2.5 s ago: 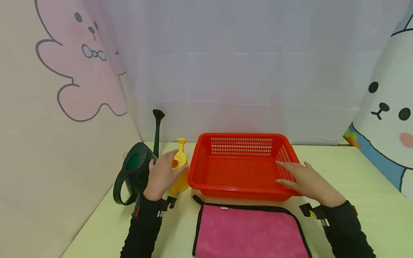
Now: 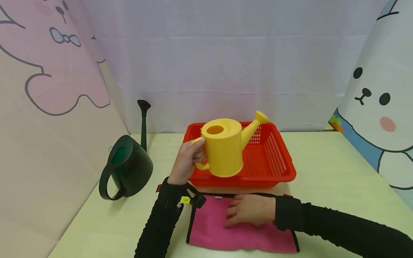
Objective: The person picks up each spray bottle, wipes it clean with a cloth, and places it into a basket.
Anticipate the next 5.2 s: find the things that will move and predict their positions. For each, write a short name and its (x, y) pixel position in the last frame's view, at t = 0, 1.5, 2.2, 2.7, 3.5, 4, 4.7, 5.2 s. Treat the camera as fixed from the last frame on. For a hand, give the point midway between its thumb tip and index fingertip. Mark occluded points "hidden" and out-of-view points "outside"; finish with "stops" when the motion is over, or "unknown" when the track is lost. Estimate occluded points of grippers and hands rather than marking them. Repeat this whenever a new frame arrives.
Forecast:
yellow watering can: (225, 148) (230, 137) (224, 136) (221, 148) (225, 137) (221, 137) (222, 136) (226, 137)
pink cloth with black trim: (241, 224) (231, 170) (229, 162) (242, 154) (231, 160) stops
left hand: (199, 147) (204, 148) (204, 147) (201, 146) (211, 142) (202, 146) (202, 147) (212, 143)
right hand: (236, 226) (240, 160) (230, 155) (244, 145) (215, 166) (228, 156) (225, 158) (215, 167)

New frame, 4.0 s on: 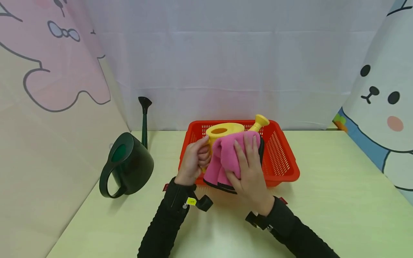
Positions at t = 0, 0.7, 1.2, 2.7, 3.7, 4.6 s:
left hand: (203, 145) (204, 146) (214, 142) (217, 142) (202, 148) (203, 147)
right hand: (230, 156) (227, 158) (217, 167) (215, 170) (234, 156) (227, 162)

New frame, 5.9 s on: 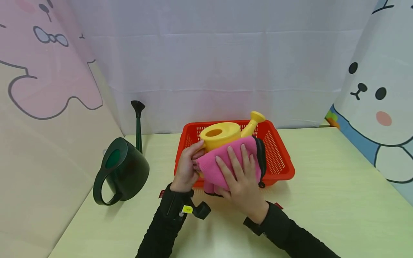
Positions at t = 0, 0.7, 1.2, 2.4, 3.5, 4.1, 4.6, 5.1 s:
pink cloth with black trim: (231, 164) (237, 162) (232, 166) (238, 162) (238, 162) (240, 160) (235, 165) (237, 162)
right hand: (215, 172) (237, 149) (212, 177) (237, 147) (237, 150) (243, 142) (214, 176) (220, 168)

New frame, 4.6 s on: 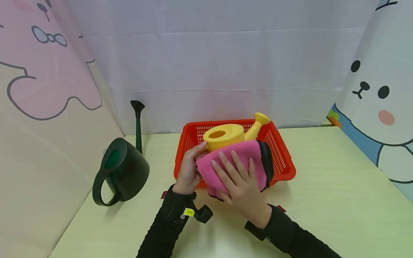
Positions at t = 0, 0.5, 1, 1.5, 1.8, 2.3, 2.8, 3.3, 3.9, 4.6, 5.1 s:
yellow watering can: (225, 140) (223, 139) (221, 149) (219, 147) (226, 140) (226, 140) (219, 146) (216, 142) (223, 138) (222, 148) (221, 144)
pink cloth with black trim: (234, 166) (236, 163) (241, 161) (239, 162) (238, 165) (237, 166) (241, 161) (235, 162) (229, 172) (242, 160) (239, 160)
right hand: (214, 177) (220, 169) (245, 143) (234, 156) (216, 171) (217, 172) (245, 154) (234, 154) (211, 183) (245, 145) (238, 153)

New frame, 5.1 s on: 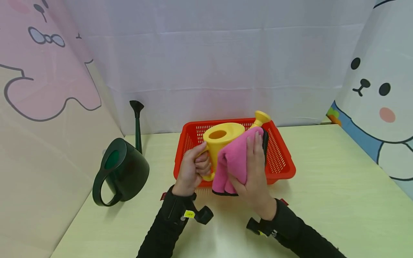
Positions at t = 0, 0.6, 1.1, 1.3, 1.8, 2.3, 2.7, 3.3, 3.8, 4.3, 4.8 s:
yellow watering can: (221, 144) (226, 139) (222, 141) (221, 148) (219, 146) (225, 137) (224, 138) (220, 147) (221, 140) stops
pink cloth with black trim: (238, 160) (232, 168) (236, 160) (241, 159) (239, 159) (231, 165) (231, 164) (241, 159) (239, 158) (233, 164) (236, 160)
right hand: (237, 153) (210, 179) (226, 161) (242, 147) (237, 152) (210, 178) (212, 176) (241, 144) (230, 159) (213, 175) (223, 166)

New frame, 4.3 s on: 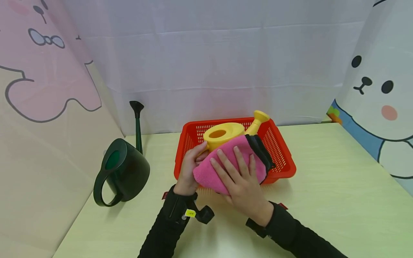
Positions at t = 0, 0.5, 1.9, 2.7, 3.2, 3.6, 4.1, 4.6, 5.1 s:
yellow watering can: (225, 138) (222, 139) (224, 140) (221, 148) (218, 144) (223, 140) (223, 140) (220, 148) (221, 141)
pink cloth with black trim: (233, 164) (235, 160) (232, 167) (241, 161) (239, 162) (234, 165) (236, 163) (243, 161) (237, 162)
right hand: (212, 176) (223, 166) (211, 178) (247, 143) (234, 154) (213, 176) (220, 169) (245, 144) (226, 164)

